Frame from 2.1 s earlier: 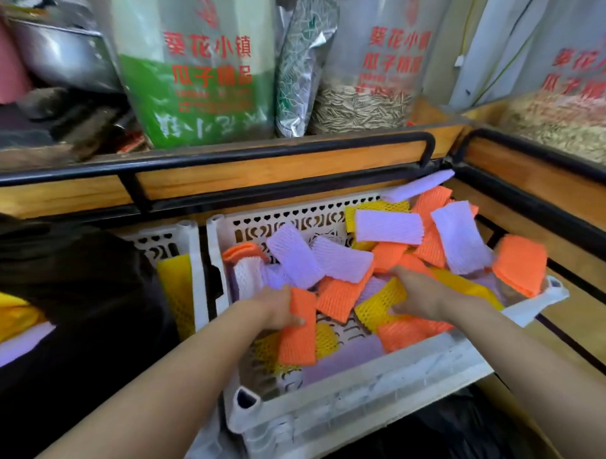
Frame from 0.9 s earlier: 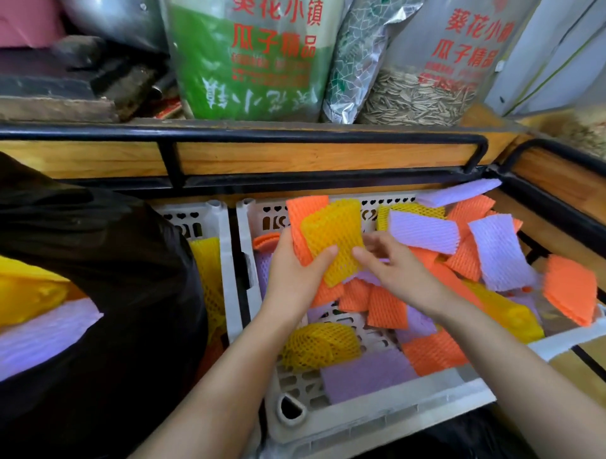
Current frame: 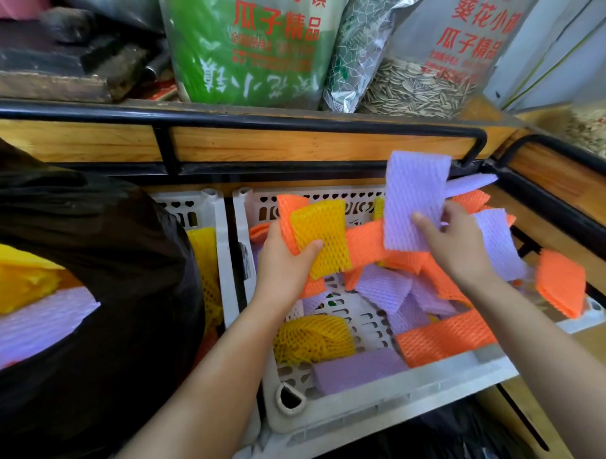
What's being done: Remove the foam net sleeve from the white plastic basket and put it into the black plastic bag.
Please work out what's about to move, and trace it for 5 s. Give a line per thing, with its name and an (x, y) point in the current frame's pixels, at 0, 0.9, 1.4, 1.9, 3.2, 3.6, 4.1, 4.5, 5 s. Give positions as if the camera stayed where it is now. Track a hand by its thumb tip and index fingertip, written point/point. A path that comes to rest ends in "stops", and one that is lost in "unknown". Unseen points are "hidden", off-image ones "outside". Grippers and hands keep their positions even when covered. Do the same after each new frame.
bunch of foam net sleeves: (317, 238) (339, 253) (328, 221) (313, 212) hidden hidden hidden hidden hidden
black plastic bag: (99, 303) (99, 303) (99, 303) (99, 303) (99, 303) (99, 303) (99, 303) (89, 299) (74, 311)
left hand: (319, 231)/(302, 213) (350, 242)/(316, 212) (337, 222)/(294, 202) (320, 219)/(275, 194) (310, 218)/(159, 86) unknown
right hand: (415, 211)/(423, 211) (381, 185)/(377, 189) (345, 218)/(345, 204) (335, 276)/(356, 249) (315, 227)/(391, 174) unknown

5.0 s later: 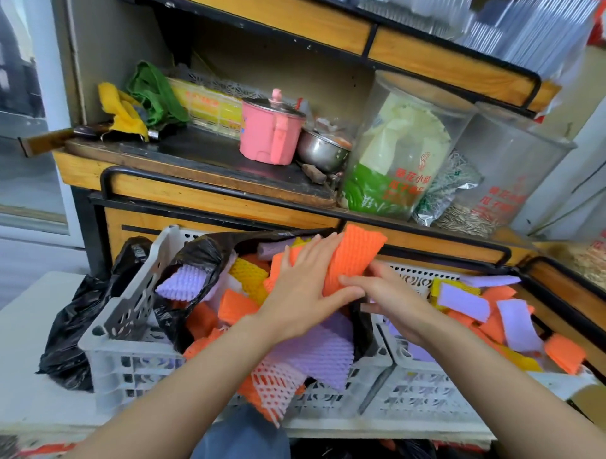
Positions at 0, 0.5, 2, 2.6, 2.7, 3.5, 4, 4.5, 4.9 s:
bunch of foam net sleeves: (339, 260) (306, 260) (276, 231) (276, 231) (276, 231) (280, 218) (485, 161) outside outside
black plastic bag: (260, 303) (272, 299) (259, 286) (266, 285) (264, 285) (261, 294) (347, 297) outside outside
left hand: (362, 291)/(344, 232) (327, 294)/(332, 274) (243, 374)/(267, 325) (276, 280)/(279, 262) (276, 285)/(278, 265) (251, 218)/(249, 213) (463, 167)/(445, 173) outside (504, 435)/outside
right hand: (340, 276)/(336, 265) (395, 263)/(381, 263) (294, 305)/(301, 253) (313, 269)/(317, 240) (316, 261)/(327, 228) (288, 278)/(303, 217) (448, 216)/(473, 121) outside outside/(557, 424)

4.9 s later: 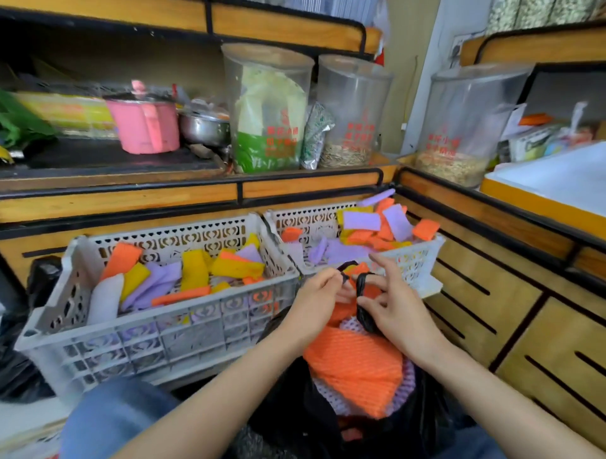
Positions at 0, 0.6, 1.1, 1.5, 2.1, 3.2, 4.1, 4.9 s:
bunch of foam net sleeves: (352, 284) (302, 360) (286, 366) (285, 378) (260, 399) stops
black plastic bag: (355, 397) outside outside outside outside outside outside (268, 403)
left hand: (337, 273)/(349, 290) (310, 385)/(322, 396) (285, 382)/(294, 391) (278, 405)/(280, 409) (258, 403)/(260, 423) (264, 440)/(266, 437) (249, 421)/(254, 412) (199, 288)/(196, 273)
right hand: (357, 300)/(362, 255) (306, 403)/(313, 355) (283, 400)/(303, 383) (289, 406)/(298, 399) (305, 409)/(302, 419) (264, 448)/(265, 434) (283, 435)/(280, 425) (239, 276)/(242, 258)

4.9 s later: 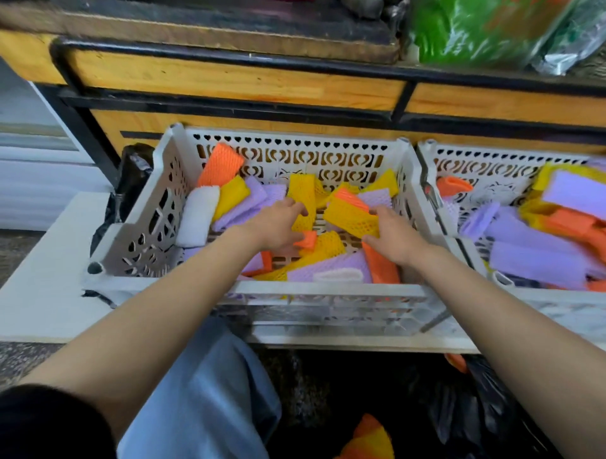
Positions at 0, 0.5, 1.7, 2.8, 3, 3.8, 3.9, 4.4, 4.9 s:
bunch of foam net sleeves: (301, 239) (290, 198) (269, 169) (271, 170) (271, 173) (274, 171) (275, 174) (272, 174) (156, 160)
left hand: (304, 237)/(304, 211) (290, 183)/(283, 190) (272, 171)/(268, 159) (291, 169)/(271, 152) (287, 175)/(262, 160) (300, 176)/(277, 156) (298, 180)/(274, 160) (295, 214)/(277, 157) (87, 193)/(91, 161)
right hand: (361, 235)/(369, 207) (369, 210)/(368, 204) (368, 231)/(370, 226) (366, 267)/(357, 250) (368, 218)/(372, 214) (335, 271)/(335, 252) (336, 266)/(347, 265) (277, 212)/(314, 179) (161, 172)/(215, 137)

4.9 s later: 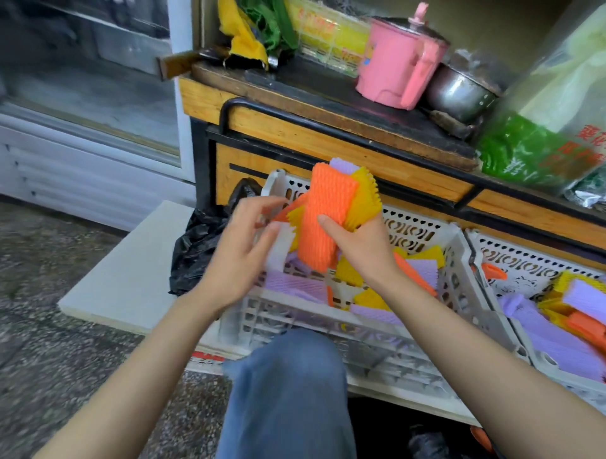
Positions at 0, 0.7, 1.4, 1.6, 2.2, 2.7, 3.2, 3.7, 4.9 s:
bunch of foam net sleeves: (336, 208) (330, 230) (494, 219) (577, 277) outside (500, 338) (469, 362) (540, 391) (492, 414)
black plastic bag: (204, 241) (215, 249) (369, 188) (434, 247) (474, 314) (436, 312) (418, 329) (475, 357) (470, 458)
left hand: (276, 218)/(285, 197) (216, 201)/(216, 209) (540, 157)/(528, 168) outside outside (504, 377)/(469, 349) (581, 326)/outside outside (561, 406)/(575, 427)
right hand: (316, 214)/(343, 195) (297, 234)/(323, 209) (539, 235)/(546, 228) outside outside (595, 384)/outside (575, 410)/(600, 378) outside outside

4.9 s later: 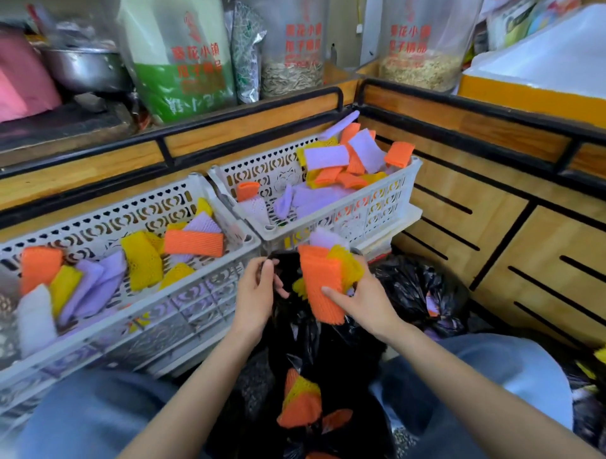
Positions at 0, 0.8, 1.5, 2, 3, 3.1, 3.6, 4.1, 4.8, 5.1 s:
bunch of foam net sleeves: (327, 274) (304, 292) (324, 348) (335, 344) (335, 344) (335, 344) (335, 344) hidden hidden hidden
black plastic bag: (317, 317) (306, 323) (322, 326) (332, 322) stops
bunch of foam net sleeves: (193, 241) (193, 241) (193, 241) (193, 241) (187, 253) (179, 249) (143, 199) (85, 245) outside (2, 279)
left hand: (263, 259)/(276, 264) (219, 298)/(226, 307) (226, 317)/(227, 323) (164, 273)/(167, 275) (192, 288)/(189, 284) (198, 292)/(195, 282) (131, 244)/(119, 243) (76, 233)/(88, 230) (22, 281)/outside (24, 281)/outside
right hand: (324, 292)/(337, 264) (301, 318)/(297, 281) (308, 346)/(303, 328) (219, 241)/(213, 228) (199, 251)/(201, 238) (191, 250)/(197, 238) (152, 206)/(155, 196) (100, 246)/(99, 239) (118, 340)/(111, 340) (117, 332)/(117, 336)

